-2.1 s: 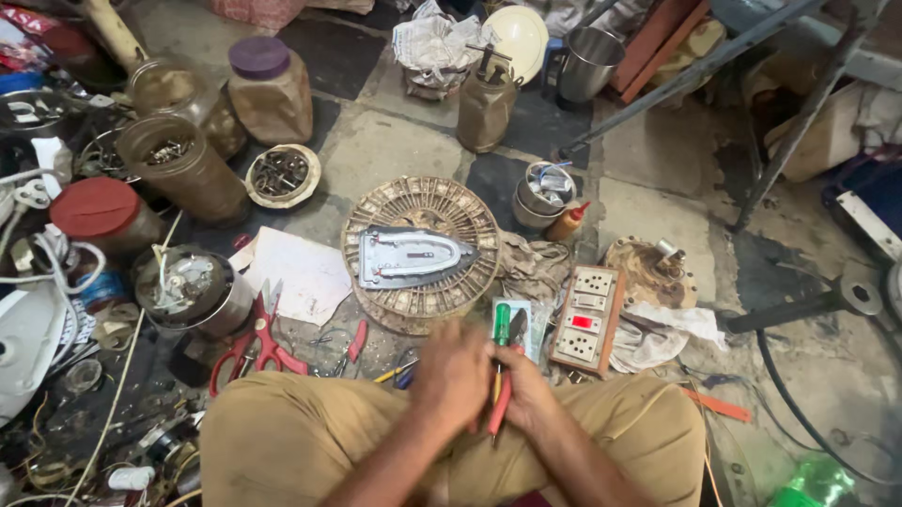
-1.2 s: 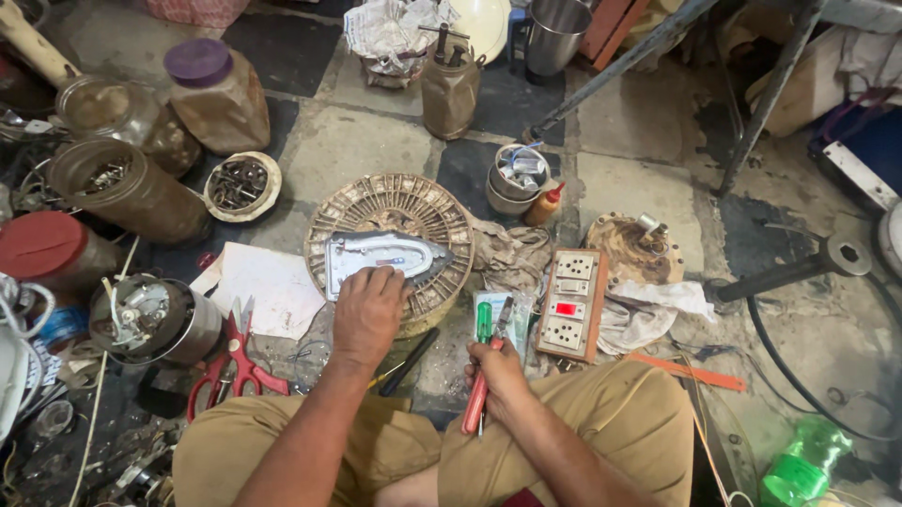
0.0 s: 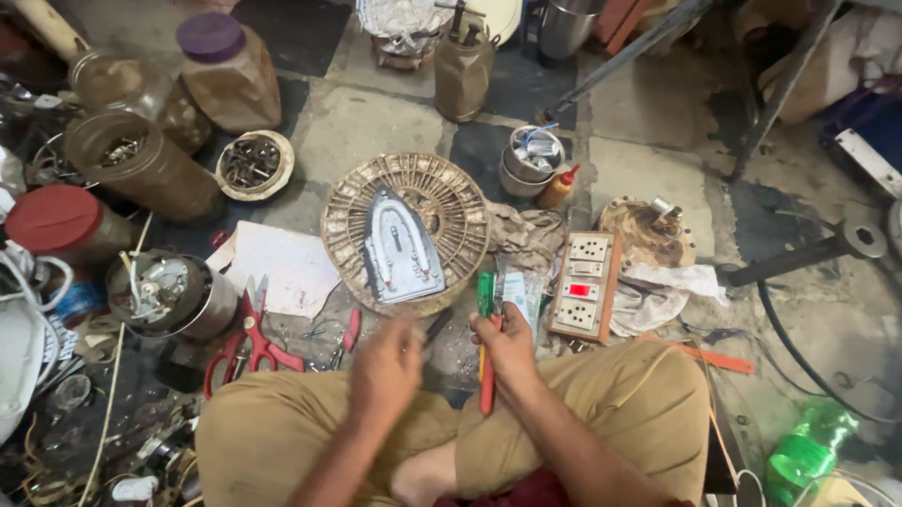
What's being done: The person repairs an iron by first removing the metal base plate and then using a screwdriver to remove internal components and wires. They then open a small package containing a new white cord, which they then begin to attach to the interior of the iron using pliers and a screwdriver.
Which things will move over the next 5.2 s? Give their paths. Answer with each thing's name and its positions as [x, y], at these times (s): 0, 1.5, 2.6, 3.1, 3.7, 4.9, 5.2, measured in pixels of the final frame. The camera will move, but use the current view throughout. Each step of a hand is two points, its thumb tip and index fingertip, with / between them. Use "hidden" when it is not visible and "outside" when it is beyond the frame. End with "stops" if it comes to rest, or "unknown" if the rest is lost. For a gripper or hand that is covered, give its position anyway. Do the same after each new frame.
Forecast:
green-handled screwdriver: [485, 313] [422, 271] [429, 272] [428, 278] [435, 277] [411, 235] [436, 239]
red-handled pliers: [492, 345] [434, 236] [473, 225] [455, 257] [532, 316] [436, 202] [498, 170]
left hand: [413, 337]/[412, 317] [425, 278]/[443, 283] [435, 289]/[457, 295] [431, 291]/[451, 298] [441, 293]/[461, 305] [417, 249]/[432, 258] [440, 251]/[457, 257]
right hand: [474, 318]/[485, 315] [446, 235]/[450, 217] [478, 244]/[485, 227] [466, 256]/[470, 236] [519, 306]/[517, 311] [445, 219]/[446, 193] [497, 205]/[500, 168]

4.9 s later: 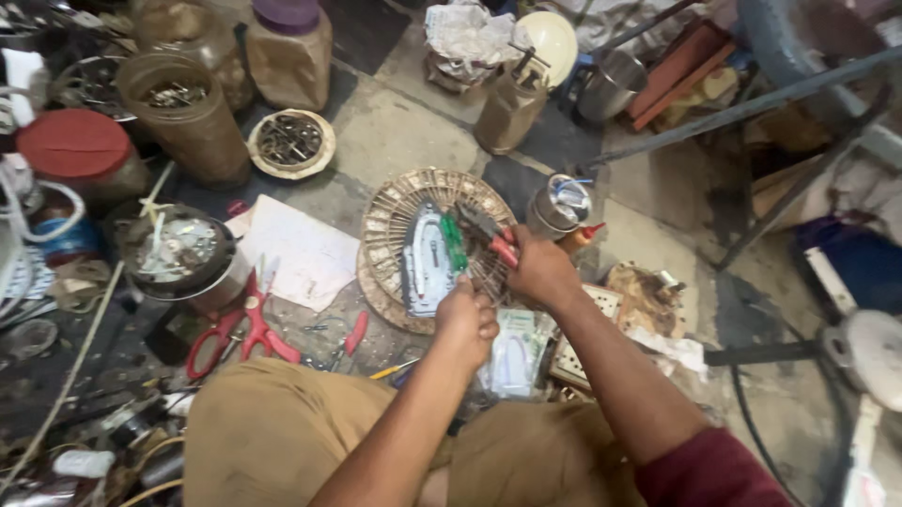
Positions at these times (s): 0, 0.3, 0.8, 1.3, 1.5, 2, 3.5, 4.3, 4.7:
green-handled screwdriver: [459, 266] [487, 278] [443, 267] [437, 268] [435, 272] [439, 278] [423, 290] [432, 314] [432, 330]
red-handled pliers: [498, 242] [568, 228] [538, 254] [513, 226] [481, 247] [502, 215] [505, 232] [520, 262] [489, 293]
left hand: [462, 281]/[475, 294] [487, 291]/[503, 301] [446, 275]/[464, 287] [443, 277]/[458, 287] [442, 278]/[457, 289] [441, 285]/[457, 296] [422, 301]/[433, 313] [431, 330]/[448, 343] [436, 340]/[452, 352]
right hand: [503, 261]/[508, 236] [558, 261]/[569, 227] [535, 285]/[547, 242] [500, 256]/[516, 212] [489, 264]/[495, 235] [506, 244]/[520, 198] [509, 261]/[521, 218] [525, 290]/[531, 246] [505, 310]/[501, 270]

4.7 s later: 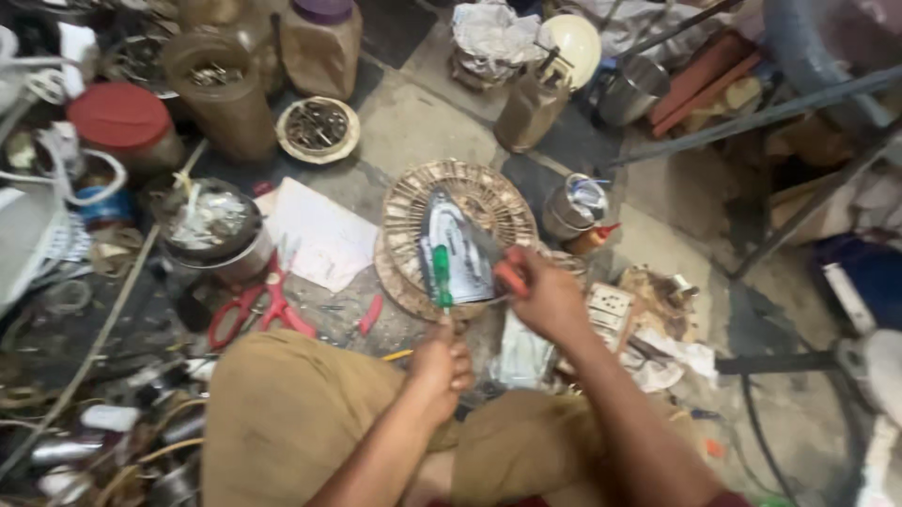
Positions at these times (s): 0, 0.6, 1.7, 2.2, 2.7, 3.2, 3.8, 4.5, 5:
metal iron base plate: [455, 251] [455, 251] [455, 251] [482, 241] [478, 235] [485, 239] stops
green-handled screwdriver: [444, 300] [449, 293] [484, 365] [504, 351] stops
red-handled pliers: [502, 266] [532, 252] [509, 335] [524, 330] stops
left hand: [447, 311]/[463, 323] [447, 310]/[464, 322] [466, 313]/[452, 252] [467, 298]/[469, 239] [475, 267]/[468, 227] [477, 261]/[471, 224] [488, 293]/[470, 279] [455, 428]/[447, 427] [459, 319]/[443, 307]
right hand: [516, 284]/[515, 246] [513, 281]/[526, 239] [501, 335]/[502, 334] [501, 297]/[510, 246] [509, 276]/[501, 236] [508, 233]/[491, 198] [552, 339]/[544, 308] [489, 420]/[472, 391] [491, 399]/[484, 377]

